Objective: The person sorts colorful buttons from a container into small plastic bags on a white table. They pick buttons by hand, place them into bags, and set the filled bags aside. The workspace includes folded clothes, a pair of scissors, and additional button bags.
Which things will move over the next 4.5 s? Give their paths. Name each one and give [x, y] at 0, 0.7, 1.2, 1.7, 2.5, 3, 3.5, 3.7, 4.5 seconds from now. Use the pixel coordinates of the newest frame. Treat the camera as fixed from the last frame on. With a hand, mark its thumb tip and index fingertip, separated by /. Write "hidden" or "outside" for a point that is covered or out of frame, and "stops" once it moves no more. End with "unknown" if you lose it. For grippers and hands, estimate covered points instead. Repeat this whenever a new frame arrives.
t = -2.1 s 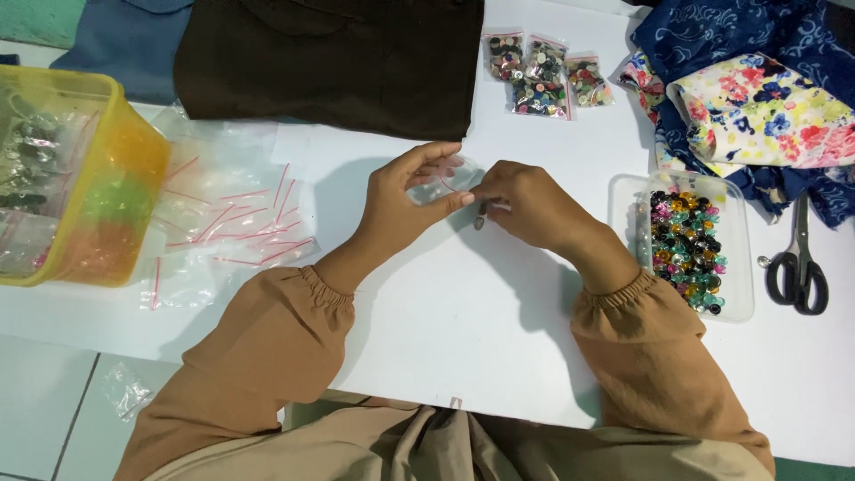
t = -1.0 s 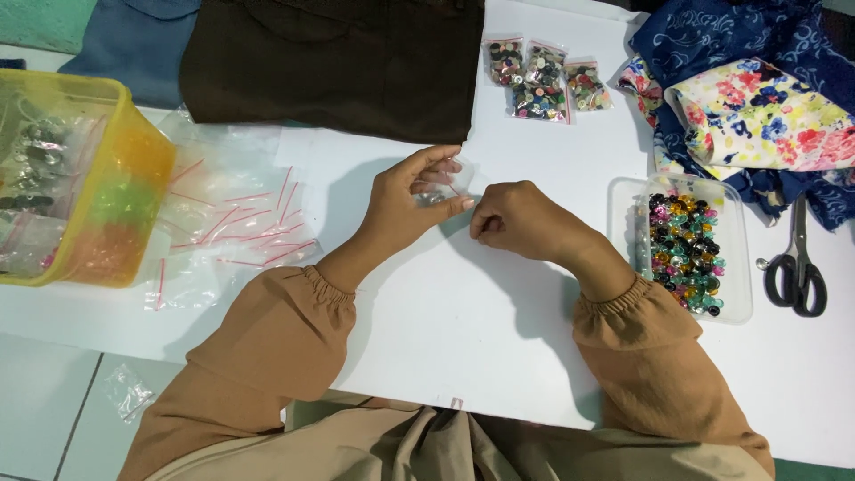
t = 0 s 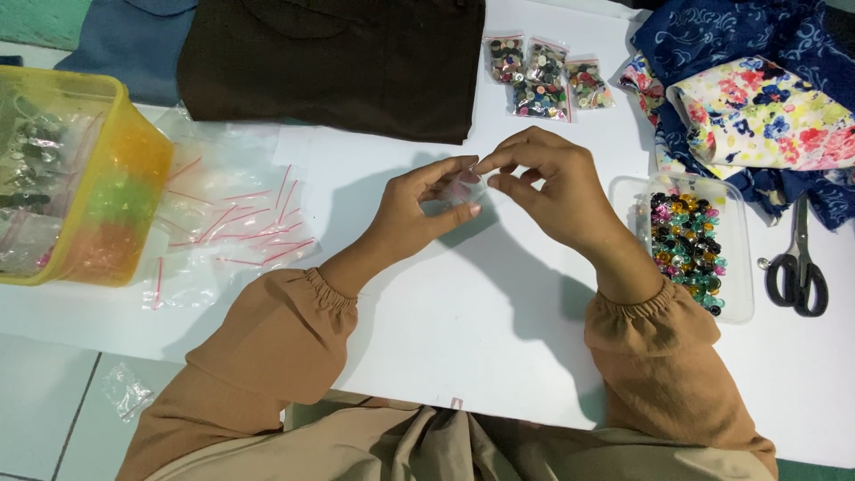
small clear zip bag: [457, 191] [469, 212] [422, 181] [80, 244] [3, 188] hidden hidden hidden hidden
left hand: [480, 209]/[474, 163] [467, 184]/[472, 185] [430, 206]/[408, 165] [85, 232]/[68, 224] outside outside [496, 203]/[512, 200] [606, 238]/[621, 232] [672, 248]/[678, 235]
right hand: [493, 179]/[480, 168] [484, 168]/[484, 141] [425, 182]/[430, 176] [118, 236]/[71, 239] [55, 190]/[59, 211] [177, 177]/[151, 176] [520, 233]/[509, 224] [668, 223]/[665, 208] [697, 260]/[694, 239]

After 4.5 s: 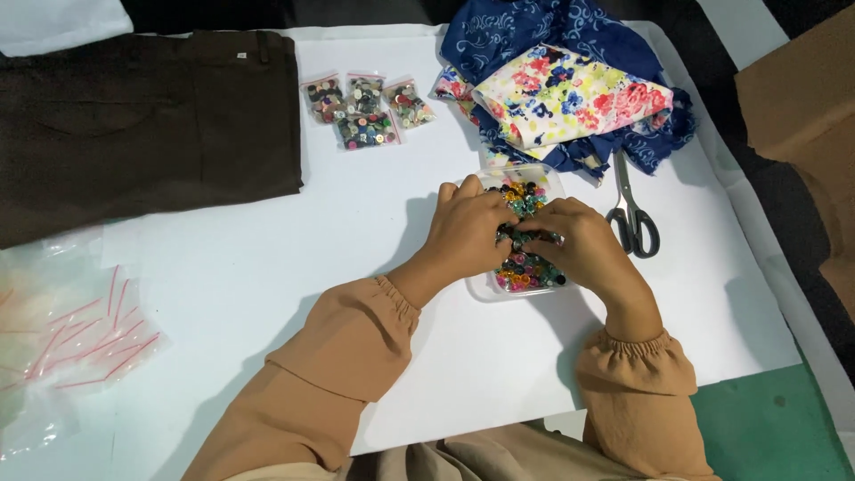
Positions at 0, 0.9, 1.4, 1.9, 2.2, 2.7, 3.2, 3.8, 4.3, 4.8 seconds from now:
teal button: hidden hidden hidden hidden [412, 234] [329, 241] stops
left hand: [507, 239]/[511, 225] [506, 235]/[514, 224] [503, 235]/[513, 226] [504, 232]/[511, 221] [407, 244]/[414, 231] [328, 247]/[329, 237] [328, 249]/[328, 230] [475, 237]/[481, 226] [507, 203]/[512, 204] [502, 207]/[507, 213]
right hand: [527, 244]/[519, 227] [533, 238]/[525, 227] [528, 245]/[525, 232] [527, 238]/[528, 220] [483, 229]/[484, 225] [347, 244]/[344, 234] [349, 248]/[340, 229] [544, 194]/[534, 182] [525, 214]/[524, 199] [523, 221]/[524, 208]

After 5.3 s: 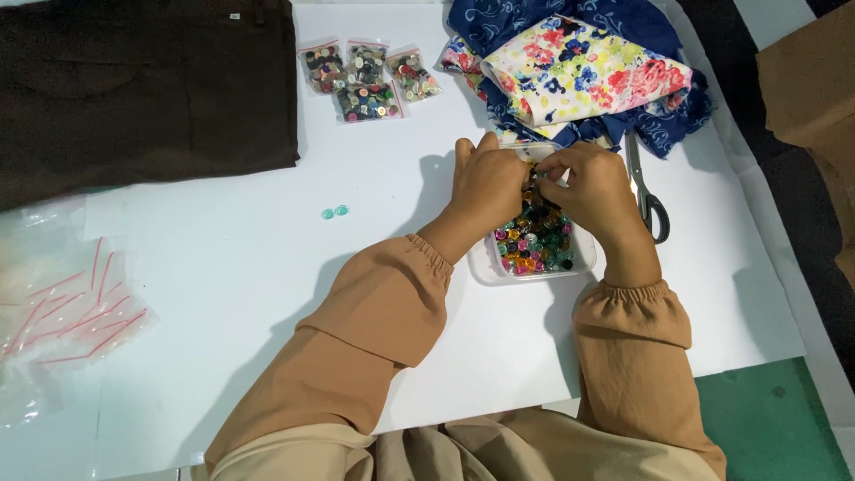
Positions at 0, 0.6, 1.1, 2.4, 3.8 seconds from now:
teal button: hidden [526, 179] [352, 202] [339, 223] [329, 223]
teal button: hidden hidden [400, 220] [352, 219] [350, 220]
left hand: [512, 188]/[519, 189] [526, 183]/[524, 176] [346, 209]/[338, 202] [329, 229]/[327, 223] [493, 215]/[498, 230]
right hand: [539, 182]/[540, 168] [540, 181]/[541, 164] [398, 233]/[393, 215] [360, 224]/[344, 207] [532, 226]/[521, 217]

